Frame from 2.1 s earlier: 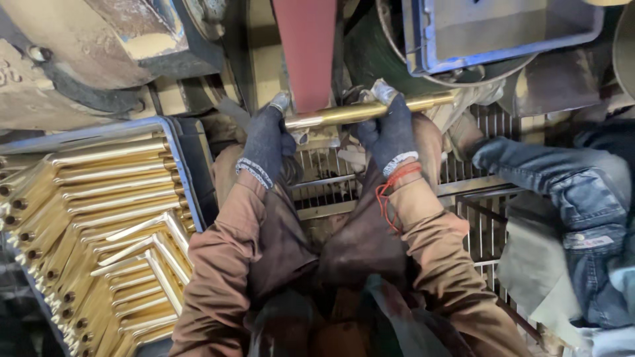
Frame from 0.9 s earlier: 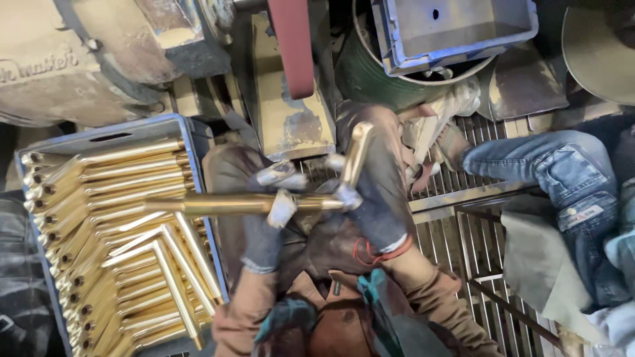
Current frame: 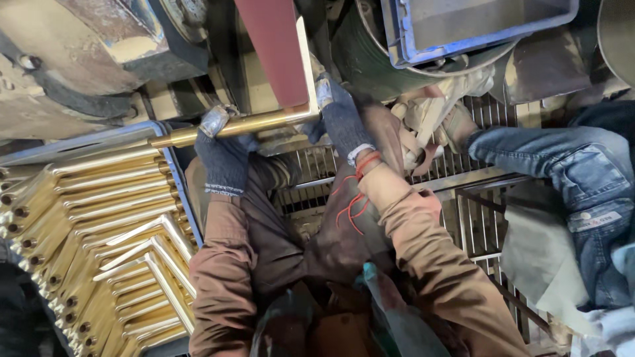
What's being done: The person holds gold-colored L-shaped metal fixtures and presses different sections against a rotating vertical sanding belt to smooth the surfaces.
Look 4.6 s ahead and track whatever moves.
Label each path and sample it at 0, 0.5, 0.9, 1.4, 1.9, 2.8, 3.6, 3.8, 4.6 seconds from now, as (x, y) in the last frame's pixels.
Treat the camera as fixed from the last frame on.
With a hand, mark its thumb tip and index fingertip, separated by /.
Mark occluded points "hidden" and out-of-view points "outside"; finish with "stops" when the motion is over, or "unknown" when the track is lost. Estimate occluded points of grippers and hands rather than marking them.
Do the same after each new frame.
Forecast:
gold L-shaped metal fixture: (266, 121) (270, 122) (268, 123) (280, 159) (270, 123) (268, 117) (288, 215) (288, 209) (267, 118)
left hand: (217, 118)/(225, 109) (218, 116)/(228, 113) (220, 114)/(232, 113) (244, 153)/(240, 140) (217, 120)/(230, 110) (231, 106)/(239, 112) (240, 213)/(257, 200) (242, 205)/(256, 191) (230, 106)/(241, 109)
right hand: (322, 84)/(307, 89) (321, 87)/(309, 91) (320, 90)/(312, 101) (335, 122)/(326, 133) (331, 115)/(328, 101) (318, 86)/(314, 103) (372, 184)/(346, 144) (371, 181)/(346, 148) (321, 89)/(311, 99)

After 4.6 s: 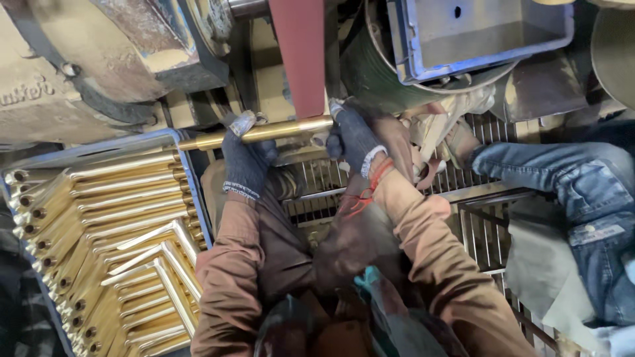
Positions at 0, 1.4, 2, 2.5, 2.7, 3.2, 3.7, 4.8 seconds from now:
gold L-shaped metal fixture: (280, 130) (282, 139) (280, 157) (280, 139) (280, 150) (286, 121) (286, 110) (280, 148)
left hand: (246, 117)/(256, 121) (288, 137)/(278, 133) (290, 148)/(279, 144) (283, 145)/(282, 145) (290, 138)/(283, 135) (294, 114)/(281, 107) (296, 113)/(290, 114) (302, 142)/(294, 140)
right hand: (332, 103)/(321, 113) (277, 145)/(270, 130) (279, 148)/(276, 137) (283, 138)/(275, 127) (287, 135)/(273, 121) (296, 130)/(287, 111) (296, 126)/(281, 106) (295, 121)/(288, 114)

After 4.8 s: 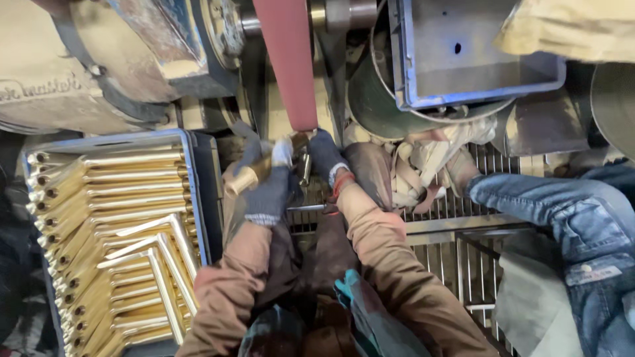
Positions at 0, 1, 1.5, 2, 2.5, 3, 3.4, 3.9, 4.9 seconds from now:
gold L-shaped metal fixture: (276, 159) (301, 253) (303, 257) (274, 153) (278, 150) (277, 156) (275, 164) (284, 163) (286, 165)
left hand: (293, 155)/(288, 153) (277, 273)/(284, 262) (275, 293)/(279, 272) (276, 151)/(271, 139) (285, 151)/(278, 146) (261, 166)/(258, 159) (266, 179)/(261, 168) (293, 160)/(282, 153) (290, 161)/(287, 155)
right hand: (294, 135)/(289, 129) (343, 194)/(332, 187) (326, 198)/(326, 182) (278, 153)/(274, 144) (300, 145)/(295, 143) (303, 153)/(302, 147) (308, 173)/(315, 167) (315, 163)/(321, 149) (335, 151)/(332, 141)

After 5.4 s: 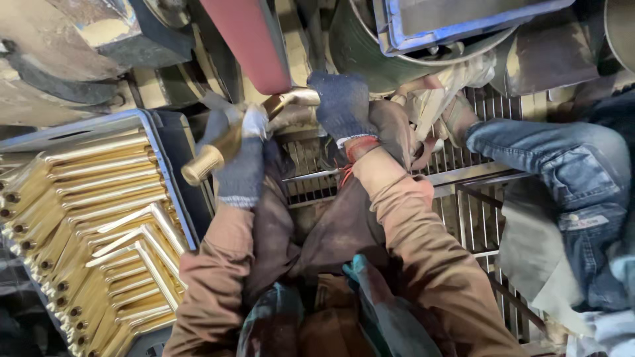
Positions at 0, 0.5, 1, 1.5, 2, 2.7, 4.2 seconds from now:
gold L-shaped metal fixture: (254, 121) (264, 128) (282, 165) (312, 184) (313, 220) (259, 134) (263, 133)
left hand: (254, 124)/(256, 117) (246, 122)/(254, 121) (234, 208)/(244, 182) (261, 215)/(256, 191) (286, 300)/(275, 240) (250, 141)/(248, 130) (264, 126)/(256, 122)
right hand: (316, 100)/(310, 89) (319, 90)/(304, 76) (341, 158)/(361, 128) (368, 187)/(385, 156) (351, 174)/(350, 154) (292, 123)/(283, 121) (286, 115)/(284, 105)

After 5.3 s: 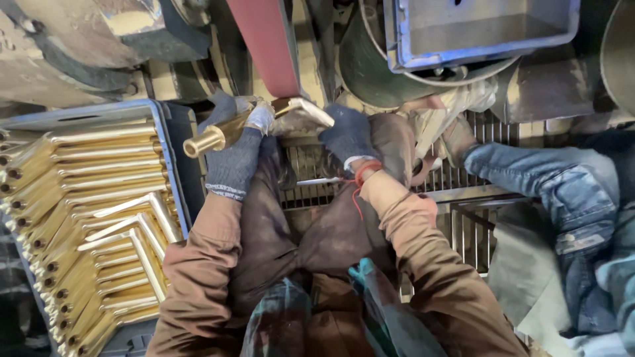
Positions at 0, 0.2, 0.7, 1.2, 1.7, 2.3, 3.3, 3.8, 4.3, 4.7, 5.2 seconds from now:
gold L-shaped metal fixture: (256, 117) (262, 127) (265, 130) (264, 145) (276, 212) (300, 260) (248, 251) (348, 184) (306, 142) outside outside
left hand: (267, 120)/(260, 114) (265, 126)/(258, 116) (274, 127)/(264, 132) (253, 164)/(247, 144) (200, 247)/(215, 227) (252, 304)/(248, 263) (283, 245)/(263, 219) (241, 284)/(219, 223) (294, 244)/(301, 244) (317, 51)/(333, 12) outside
right hand: (320, 131)/(323, 115) (327, 125)/(328, 108) (329, 106)/(329, 97) (333, 141)/(345, 118) (332, 202)/(346, 182) (370, 201)/(365, 170) (268, 249)/(263, 217) (302, 216)/(305, 176) outside outside outside

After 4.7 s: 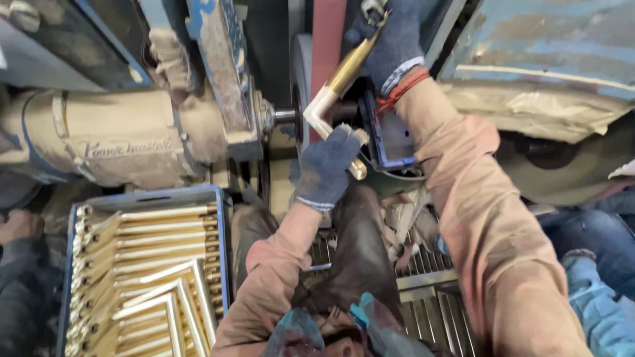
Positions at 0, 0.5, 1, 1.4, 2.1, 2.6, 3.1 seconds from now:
gold L-shaped metal fixture: (342, 77) (339, 85) (341, 83) (335, 87) (334, 92) (328, 87) (336, 100)
left hand: (351, 153)/(362, 137) (275, 81)/(270, 79) (277, 77)/(276, 76) (322, 130)/(307, 126) (296, 111)/(289, 109) (319, 155)/(310, 146) (274, 100)/(279, 109)
right hand: outside/(379, 9) (372, 10)/(370, 19) outside/(372, 13) (397, 7)/(388, 14) (392, 4)/(384, 13) (395, 7)/(390, 16) (403, 10)/(388, 22)

